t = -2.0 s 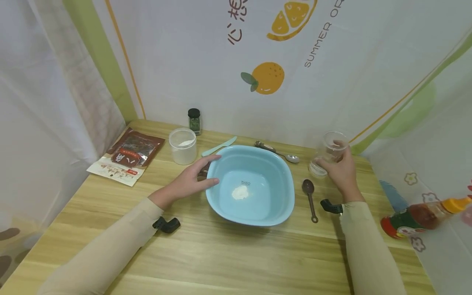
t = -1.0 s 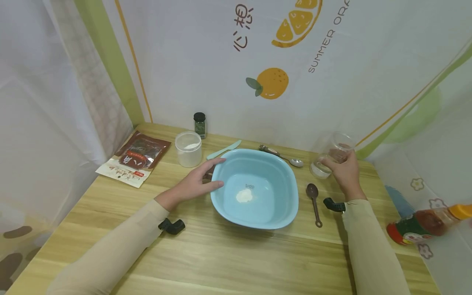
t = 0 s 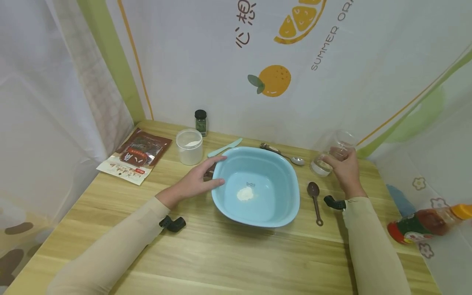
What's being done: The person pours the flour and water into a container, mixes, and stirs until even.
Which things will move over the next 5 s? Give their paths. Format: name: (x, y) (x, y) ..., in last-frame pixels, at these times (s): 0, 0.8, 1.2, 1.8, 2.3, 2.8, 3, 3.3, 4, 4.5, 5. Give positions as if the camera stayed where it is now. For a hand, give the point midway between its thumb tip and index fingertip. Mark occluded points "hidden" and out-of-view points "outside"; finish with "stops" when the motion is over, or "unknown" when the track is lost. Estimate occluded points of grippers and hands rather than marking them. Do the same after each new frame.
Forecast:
dark brown spoon: (316, 202) (316, 202) (316, 202) (316, 202) (316, 202) (315, 201) (315, 200) (316, 200) (324, 183) (307, 175) (287, 170)
right hand: (332, 150) (340, 156) (339, 169) (323, 193) (316, 210) (317, 213) (318, 213) (320, 211) (328, 197) (314, 187) (296, 180)

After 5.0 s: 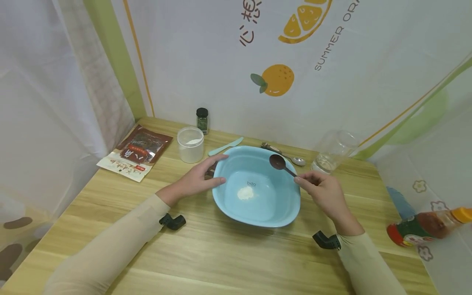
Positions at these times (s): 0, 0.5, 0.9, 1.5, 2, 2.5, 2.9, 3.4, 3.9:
dark brown spoon: (288, 170) (282, 166) (279, 167) (279, 170) (277, 172) (278, 183) (278, 181) (275, 183) (266, 187)
right hand: (297, 180) (291, 174) (289, 172) (288, 171) (281, 172) (281, 185) (280, 184) (277, 185) (273, 186)

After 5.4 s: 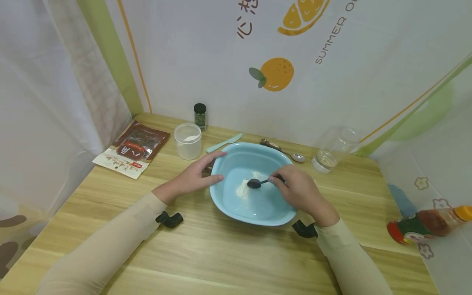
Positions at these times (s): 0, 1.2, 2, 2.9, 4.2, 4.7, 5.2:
dark brown spoon: (265, 181) (268, 176) (266, 177) (263, 175) (253, 184) (255, 175) (255, 173)
right hand: (270, 181) (270, 178) (267, 181) (264, 177) (255, 181) (255, 171) (253, 169)

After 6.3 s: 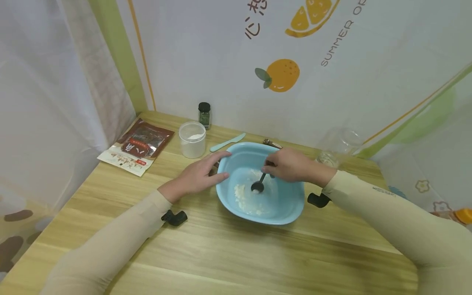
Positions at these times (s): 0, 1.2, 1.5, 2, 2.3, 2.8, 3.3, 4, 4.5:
dark brown spoon: (263, 177) (248, 176) (253, 176) (254, 178) (260, 177) (255, 185) (248, 183) (248, 179) (244, 176)
right hand: (261, 172) (250, 170) (253, 169) (255, 171) (260, 171) (255, 175) (250, 173) (251, 171) (247, 169)

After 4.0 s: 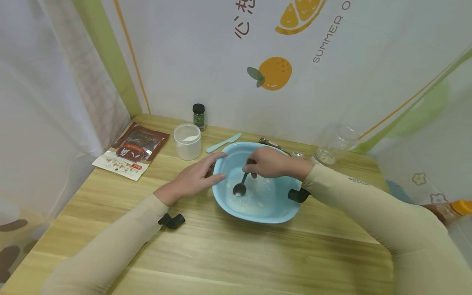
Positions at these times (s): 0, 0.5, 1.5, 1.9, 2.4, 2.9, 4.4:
dark brown spoon: (244, 179) (240, 176) (256, 159) (251, 159) (258, 166) (262, 168) (271, 177)
right hand: (246, 171) (243, 169) (256, 156) (252, 156) (261, 163) (267, 163) (272, 173)

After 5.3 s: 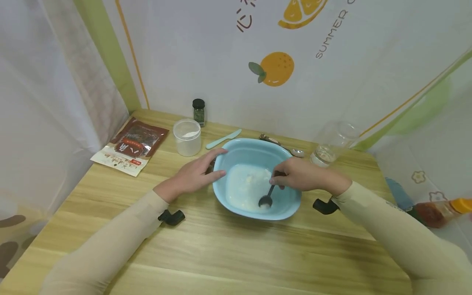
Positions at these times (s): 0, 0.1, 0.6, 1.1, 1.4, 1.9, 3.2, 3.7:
dark brown spoon: (271, 190) (264, 191) (258, 182) (258, 173) (250, 185) (244, 183) (251, 175) (259, 173)
right hand: (272, 183) (267, 184) (261, 176) (260, 170) (253, 177) (247, 175) (252, 168) (263, 165)

